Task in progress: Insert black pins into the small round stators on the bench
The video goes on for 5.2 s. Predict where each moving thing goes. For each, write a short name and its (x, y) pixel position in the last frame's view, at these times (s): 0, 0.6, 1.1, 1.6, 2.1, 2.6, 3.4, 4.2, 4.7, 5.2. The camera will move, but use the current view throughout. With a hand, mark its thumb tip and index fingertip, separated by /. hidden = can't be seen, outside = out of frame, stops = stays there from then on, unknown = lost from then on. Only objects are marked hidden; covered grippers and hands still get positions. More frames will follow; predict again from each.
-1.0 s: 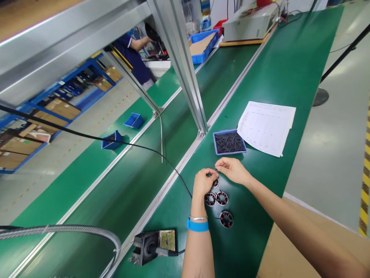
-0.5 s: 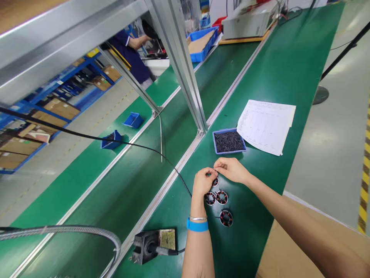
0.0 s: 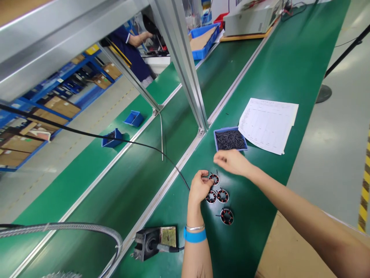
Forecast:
small round stator: (214, 179) (213, 181) (213, 181) (213, 181) (213, 181) (213, 181) (213, 181) (212, 178) (214, 178) (136, 186)
small round stator: (223, 195) (223, 195) (223, 195) (223, 195) (223, 195) (223, 195) (223, 195) (222, 187) (222, 186) (148, 180)
small round stator: (227, 216) (227, 216) (227, 216) (227, 216) (227, 216) (227, 216) (226, 218) (229, 198) (230, 191) (160, 181)
black pin: hidden hidden (204, 172) (200, 173) (204, 179) hidden hidden hidden hidden hidden
left hand: (212, 180)/(209, 173) (207, 176)/(207, 174) (209, 176)/(210, 173) (209, 177)/(205, 174) (202, 183)/(200, 176) (210, 177)/(205, 173) (213, 201)/(205, 179) (213, 181)/(213, 170) (218, 180)/(217, 172) (154, 182)/(150, 181)
right hand: (216, 161)/(214, 160) (220, 139)/(219, 139) (208, 170)/(202, 171) (204, 174)/(200, 173) (209, 176)/(204, 178) (203, 176)/(205, 175) (231, 211)/(229, 178) (228, 199)/(226, 177) (228, 186)/(227, 174) (173, 178)/(171, 168)

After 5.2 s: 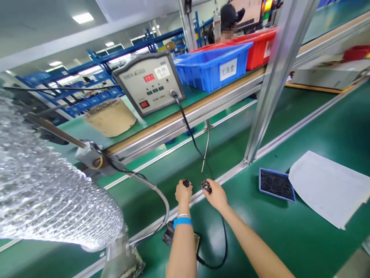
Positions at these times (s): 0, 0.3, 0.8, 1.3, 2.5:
small round stator: (186, 183) (179, 183) (177, 188) stops
small round stator: (205, 185) (188, 179) (186, 184) stops
small round stator: (208, 188) (204, 189) (195, 191) (183, 192) (183, 192)
small blue tray of black pins: (276, 185) (276, 185) (276, 185) (262, 189) (220, 217)
left hand: (189, 185)/(185, 182) (182, 184)/(180, 184) (204, 190)/(191, 183) (239, 261)/(236, 249) (214, 227)/(204, 213)
right hand: (206, 190)/(206, 180) (189, 184)/(189, 177) (265, 195)/(263, 189) (276, 203)/(270, 200) (258, 166)/(256, 167)

